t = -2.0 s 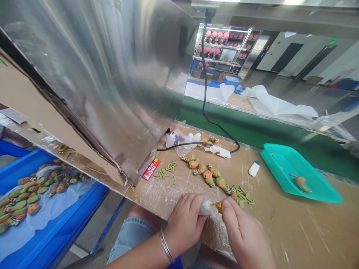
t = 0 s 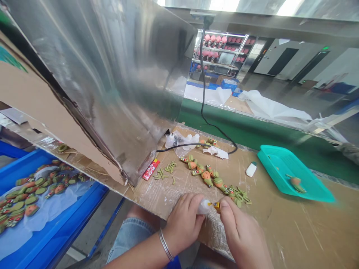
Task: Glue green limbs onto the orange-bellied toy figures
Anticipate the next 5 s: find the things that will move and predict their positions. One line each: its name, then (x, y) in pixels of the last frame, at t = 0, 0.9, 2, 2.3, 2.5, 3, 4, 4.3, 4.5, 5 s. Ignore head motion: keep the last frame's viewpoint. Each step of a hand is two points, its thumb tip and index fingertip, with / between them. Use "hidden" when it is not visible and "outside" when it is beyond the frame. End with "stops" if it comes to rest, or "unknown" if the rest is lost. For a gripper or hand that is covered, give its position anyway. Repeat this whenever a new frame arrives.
clear lighter with red and yellow top: (218, 207) (218, 207) hidden hidden (273, 237) (273, 237) (273, 237) (273, 237) (270, 234) (285, 239)
red lighter with label: (151, 170) (151, 170) (151, 170) (151, 170) (151, 170) (151, 170) (158, 164) (156, 172) (154, 178) (145, 207)
left hand: (202, 213)/(206, 199) (203, 213)/(207, 199) (201, 215)/(206, 200) (202, 217)/(204, 198) (203, 214)/(198, 189) (213, 192)/(210, 205) (160, 172)/(161, 170) (157, 171)/(163, 167) (155, 181)/(159, 166) (151, 205)/(149, 185)
right hand: (221, 201)/(218, 215) (219, 202)/(218, 217) (237, 205)/(233, 212) unknown

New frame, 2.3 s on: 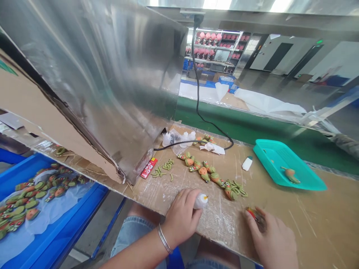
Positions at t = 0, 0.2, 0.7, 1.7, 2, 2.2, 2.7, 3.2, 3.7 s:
clear lighter with red and yellow top: hidden (269, 227) (269, 227) (269, 227) (269, 227) (266, 224) (280, 227) (304, 245) (299, 246)
red lighter with label: (149, 168) (149, 168) (149, 168) (156, 162) (153, 169) (151, 176) (144, 203) (147, 209) (140, 213)
left hand: (199, 211)/(202, 193) (200, 208)/(195, 184) (208, 185)/(205, 197) (158, 170)/(159, 168) (155, 168)/(160, 165) (153, 178)/(157, 163) (150, 201)/(147, 182) (152, 210)/(151, 193) (143, 214)/(141, 196)

